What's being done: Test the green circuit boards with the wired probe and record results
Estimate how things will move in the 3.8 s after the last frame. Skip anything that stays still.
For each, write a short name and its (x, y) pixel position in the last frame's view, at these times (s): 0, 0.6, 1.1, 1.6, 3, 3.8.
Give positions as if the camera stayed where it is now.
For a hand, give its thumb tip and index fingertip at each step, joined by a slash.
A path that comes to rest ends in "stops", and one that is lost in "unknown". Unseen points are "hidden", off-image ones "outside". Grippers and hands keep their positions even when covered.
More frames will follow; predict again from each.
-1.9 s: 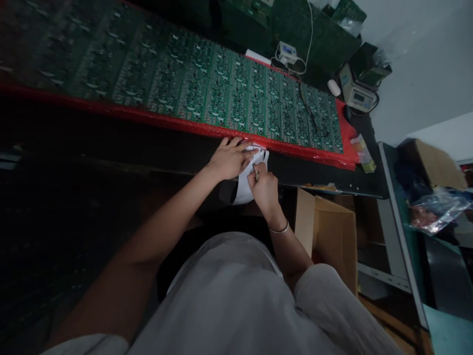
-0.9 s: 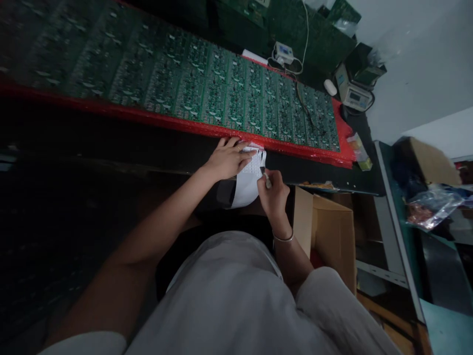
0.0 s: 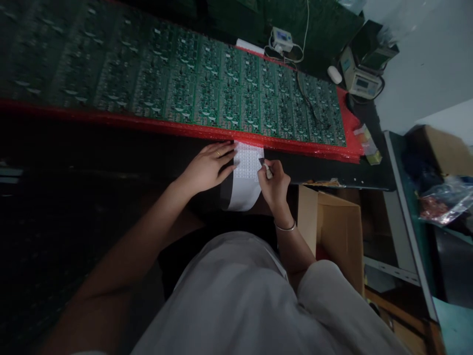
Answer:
small marker pen: (266, 168) (249, 156) (258, 157) (246, 155) (245, 170) (245, 182)
right hand: (265, 168)/(263, 164) (246, 154)/(244, 150) (255, 156)/(253, 152) (243, 154)/(242, 150) (243, 170)/(242, 167) (245, 184)/(242, 181)

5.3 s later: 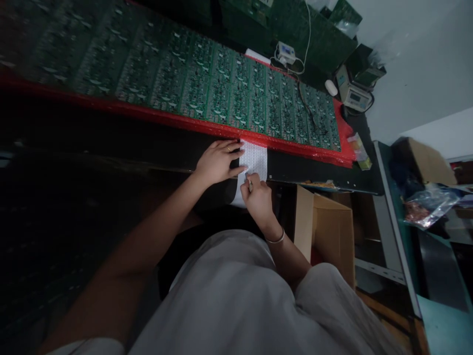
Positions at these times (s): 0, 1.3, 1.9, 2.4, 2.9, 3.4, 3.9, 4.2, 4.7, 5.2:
small marker pen: (249, 183) (252, 152) (247, 152) (246, 152) (245, 156) (246, 161) (246, 167) (247, 171) (253, 171) (248, 170)
left hand: (245, 168)/(247, 155) (239, 161)/(243, 150) (238, 162)/(244, 154) (237, 161)/(244, 154) (238, 160)/(245, 153) (238, 161)/(245, 155) (239, 160)/(244, 155) (239, 160)/(244, 155) (236, 163)/(249, 157) (240, 165)/(250, 154)
right hand: (248, 183)/(245, 179) (251, 151)/(250, 149) (245, 151)/(244, 149) (244, 151)/(244, 150) (244, 156)/(242, 154) (244, 161)/(243, 159) (245, 168)/(243, 164) (245, 171)/(243, 168) (251, 170)/(249, 167) (246, 168)/(244, 166)

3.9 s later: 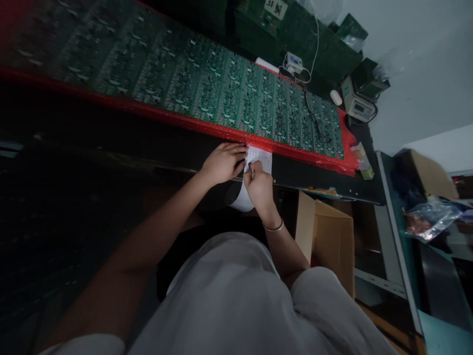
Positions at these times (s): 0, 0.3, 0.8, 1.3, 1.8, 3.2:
small marker pen: (251, 171) (252, 174) (258, 175) (253, 173) (253, 174) (290, 191)
right hand: (250, 171)/(248, 168) (250, 174)/(248, 171) (257, 173)/(254, 170) (252, 171)/(249, 169) (252, 171)/(250, 168) (287, 187)/(286, 184)

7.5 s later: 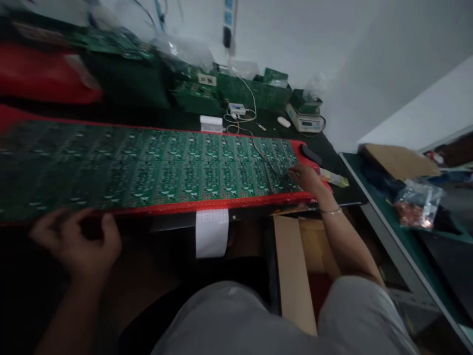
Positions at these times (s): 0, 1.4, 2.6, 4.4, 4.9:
wired test probe: (290, 172) (231, 177) (224, 178) (23, 83) (151, 59)
left hand: (128, 223)/(111, 210) (223, 226)/(224, 225) (224, 224)/(227, 219) outside unknown
right hand: (289, 173)/(287, 171) (227, 175)/(232, 173) (219, 177)/(224, 174) outside/(27, 84) unknown

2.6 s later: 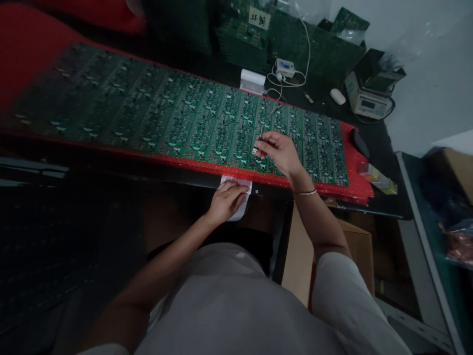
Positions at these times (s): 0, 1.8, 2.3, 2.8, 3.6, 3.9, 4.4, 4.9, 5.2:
wired test probe: (258, 146) outside outside outside (98, 43) (109, 44) stops
left hand: (244, 194)/(249, 190) (40, 176)/(33, 173) unknown
right hand: (254, 143)/(258, 142) outside unknown

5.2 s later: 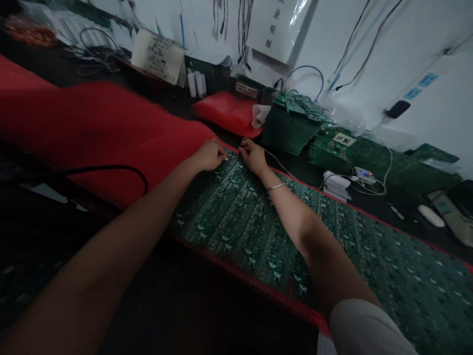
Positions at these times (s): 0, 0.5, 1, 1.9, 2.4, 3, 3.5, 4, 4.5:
wired test probe: (241, 148) (242, 148) (247, 145) (228, 142) (227, 143) (227, 142) (235, 137) (306, 212) (310, 209)
left hand: (225, 156)/(226, 159) (224, 155)/(226, 158) (218, 161)/(227, 159) (212, 160)/(216, 146) (209, 149)/(210, 140) (211, 151)/(213, 145) (206, 158)/(215, 150) outside outside
right hand: (238, 149)/(242, 149) (239, 149)/(241, 149) (243, 142)/(246, 144) (224, 140)/(228, 141) (224, 141)/(227, 142) (224, 142)/(226, 142) (231, 132)/(235, 135) (308, 214)/(301, 211) (320, 201)/(307, 214)

